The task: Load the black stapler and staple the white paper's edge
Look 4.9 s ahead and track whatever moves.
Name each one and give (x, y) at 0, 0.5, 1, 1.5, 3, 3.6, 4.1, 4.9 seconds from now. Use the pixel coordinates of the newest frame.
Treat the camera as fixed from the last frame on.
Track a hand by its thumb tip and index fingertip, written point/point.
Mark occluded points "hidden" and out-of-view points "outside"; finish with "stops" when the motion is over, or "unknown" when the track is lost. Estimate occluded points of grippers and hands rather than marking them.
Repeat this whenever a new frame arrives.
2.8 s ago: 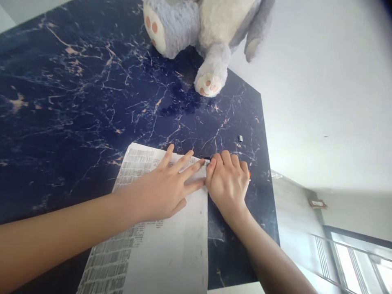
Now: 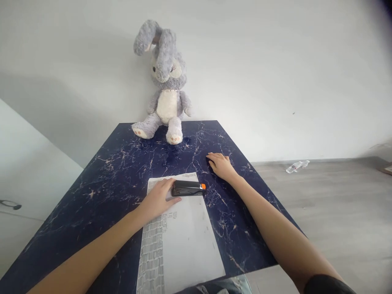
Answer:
black stapler: (189, 189) (188, 189) (185, 190) (222, 188) (222, 188) (149, 183) (150, 184) (151, 171)
left hand: (180, 197)/(178, 185) (181, 198)/(178, 188) (154, 179)/(158, 175) (155, 172)/(157, 175) (117, 182)/(118, 176) (120, 200)/(126, 186) (122, 206)/(128, 187) (123, 163)/(133, 163)
right hand: (212, 161)/(207, 157) (211, 165)/(205, 165) (187, 197)/(176, 186) (230, 173)/(217, 167) (129, 172)/(124, 165) (153, 187)/(148, 179) (157, 177)/(151, 177) (160, 179)/(149, 176)

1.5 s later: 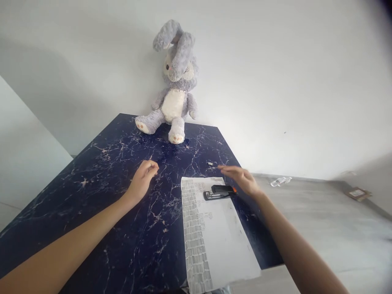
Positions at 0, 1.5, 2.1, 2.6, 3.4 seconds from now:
black stapler: (220, 193) (220, 193) (147, 179) (148, 180) (152, 167)
left hand: (156, 168)/(157, 172) (115, 174)/(115, 168) (116, 193)/(123, 179) (117, 199)/(125, 181) (123, 155)/(134, 157)
right hand: (229, 179)/(217, 172) (128, 166)/(123, 157) (152, 184)/(148, 175) (159, 174)/(151, 174) (161, 176)/(151, 172)

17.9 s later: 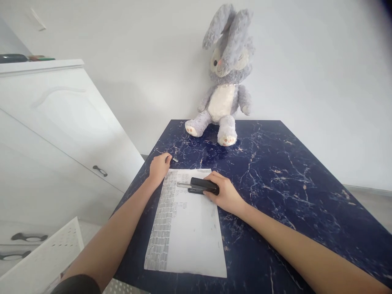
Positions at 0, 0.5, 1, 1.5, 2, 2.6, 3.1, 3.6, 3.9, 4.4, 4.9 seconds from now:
black stapler: (203, 186) (203, 186) (203, 186) (203, 185) (203, 186) (203, 185) (204, 189) (198, 196) (195, 202) (232, 202) (230, 201)
white printed paper: (186, 221) (186, 221) (186, 221) (186, 221) (186, 221) (186, 221) (186, 221) (186, 221) (186, 221) (226, 226) (230, 232)
left hand: (169, 156)/(171, 158) (183, 169)/(186, 167) (187, 189)/(187, 185) (186, 188)/(187, 186) (186, 189)/(187, 186) (185, 190)/(187, 186) (194, 186)/(194, 181) (186, 178)/(185, 173) (185, 163)/(185, 164) (200, 172)/(208, 176) (202, 172)/(209, 177)
right hand: (209, 192)/(203, 185) (209, 191)/(204, 186) (209, 192)/(204, 186) (209, 192)/(205, 186) (209, 192)/(205, 185) (209, 192)/(205, 185) (208, 194)/(206, 188) (199, 203)/(197, 194) (202, 211)/(197, 202) (249, 199)/(232, 192) (238, 210)/(227, 194)

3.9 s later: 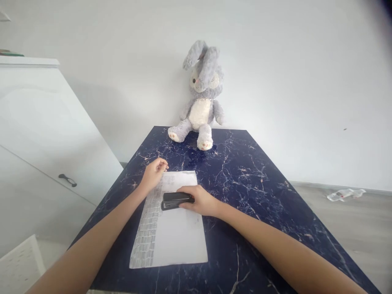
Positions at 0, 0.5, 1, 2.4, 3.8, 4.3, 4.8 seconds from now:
black stapler: (177, 201) (208, 196) (207, 196) (201, 190) (207, 194) stops
white printed paper: (171, 220) (202, 214) stops
left hand: (168, 165)/(168, 166) (181, 171)/(188, 175) (183, 171)/(189, 176) (204, 209)/(208, 199) (186, 176)/(186, 172) (187, 182)/(190, 179) (189, 195)/(192, 192)
right hand: (183, 206)/(178, 199) (220, 190)/(207, 187) (212, 201)/(204, 189) (212, 203)/(205, 203) (226, 183)/(219, 181) (225, 183)/(220, 184) (223, 185)/(218, 186)

